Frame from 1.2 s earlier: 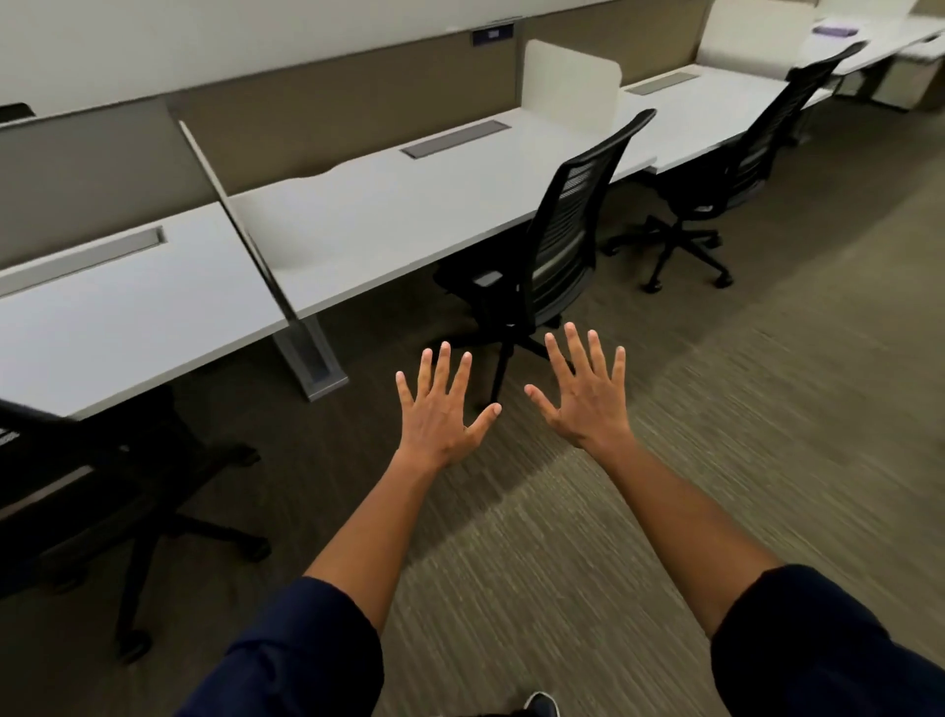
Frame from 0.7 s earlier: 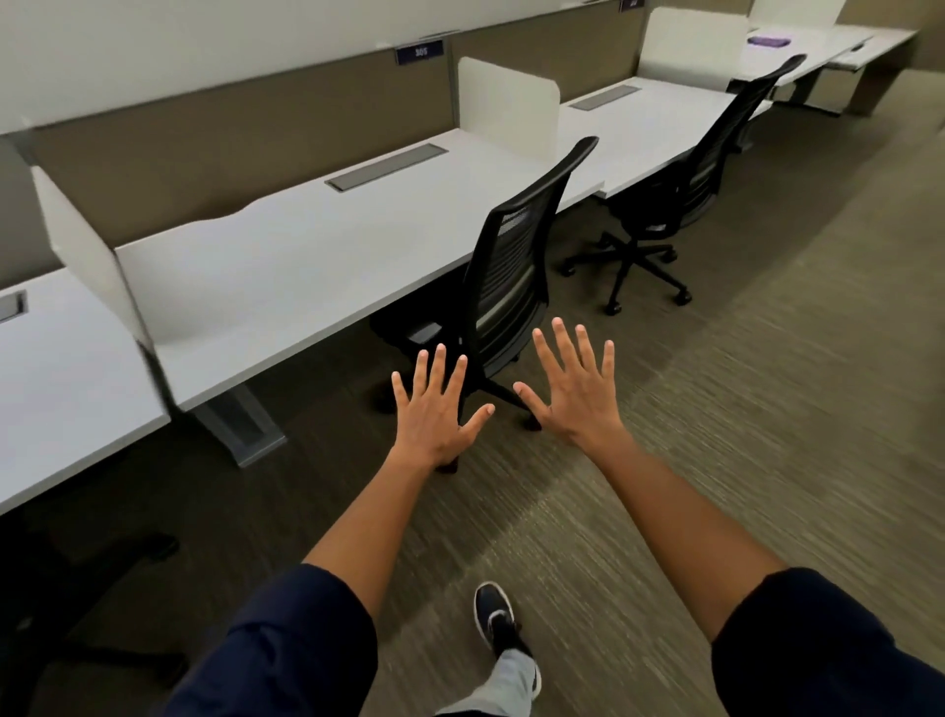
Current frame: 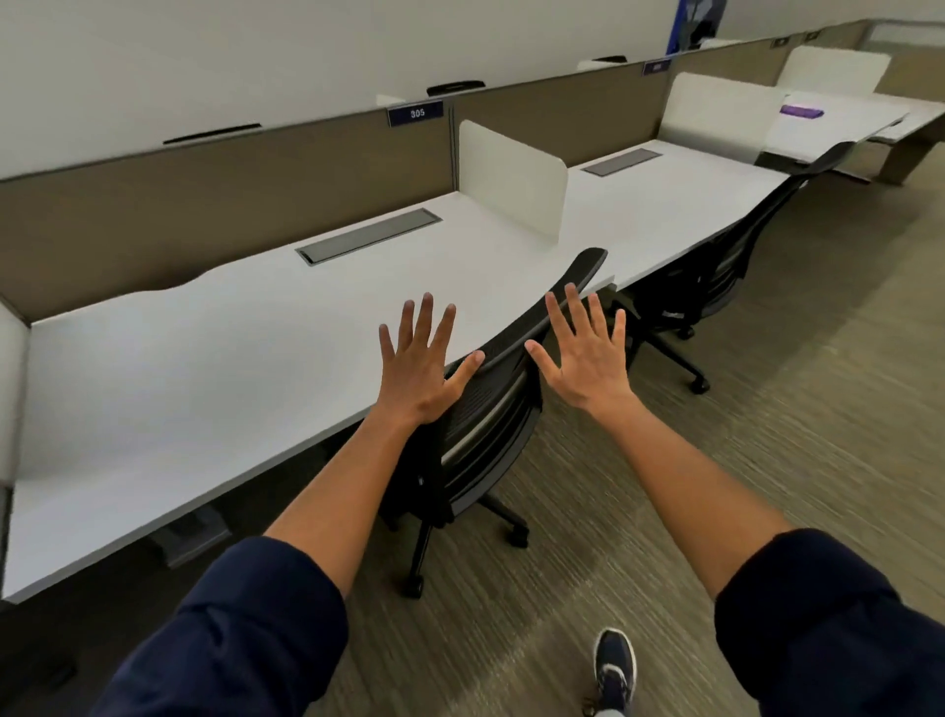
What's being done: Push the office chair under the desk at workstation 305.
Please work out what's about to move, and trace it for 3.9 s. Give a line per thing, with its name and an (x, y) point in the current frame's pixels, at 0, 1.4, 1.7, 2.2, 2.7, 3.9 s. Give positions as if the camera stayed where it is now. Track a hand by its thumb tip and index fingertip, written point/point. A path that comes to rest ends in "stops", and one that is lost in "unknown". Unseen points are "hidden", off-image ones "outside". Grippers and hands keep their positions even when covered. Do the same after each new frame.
black mesh-back office chair: (475, 432) (506, 432) (513, 460) (516, 475) (498, 440) (482, 366)
left hand: (476, 353)/(447, 303) (541, 369)/(491, 407) (531, 401)/(471, 430) (520, 415)/(458, 410) (476, 372)/(410, 348) (420, 321)/(365, 306)
right hand: (533, 342)/(555, 294) (554, 331)/(577, 338) (567, 365)/(572, 368) (555, 366)/(542, 367) (523, 343)/(504, 305) (470, 296)/(458, 256)

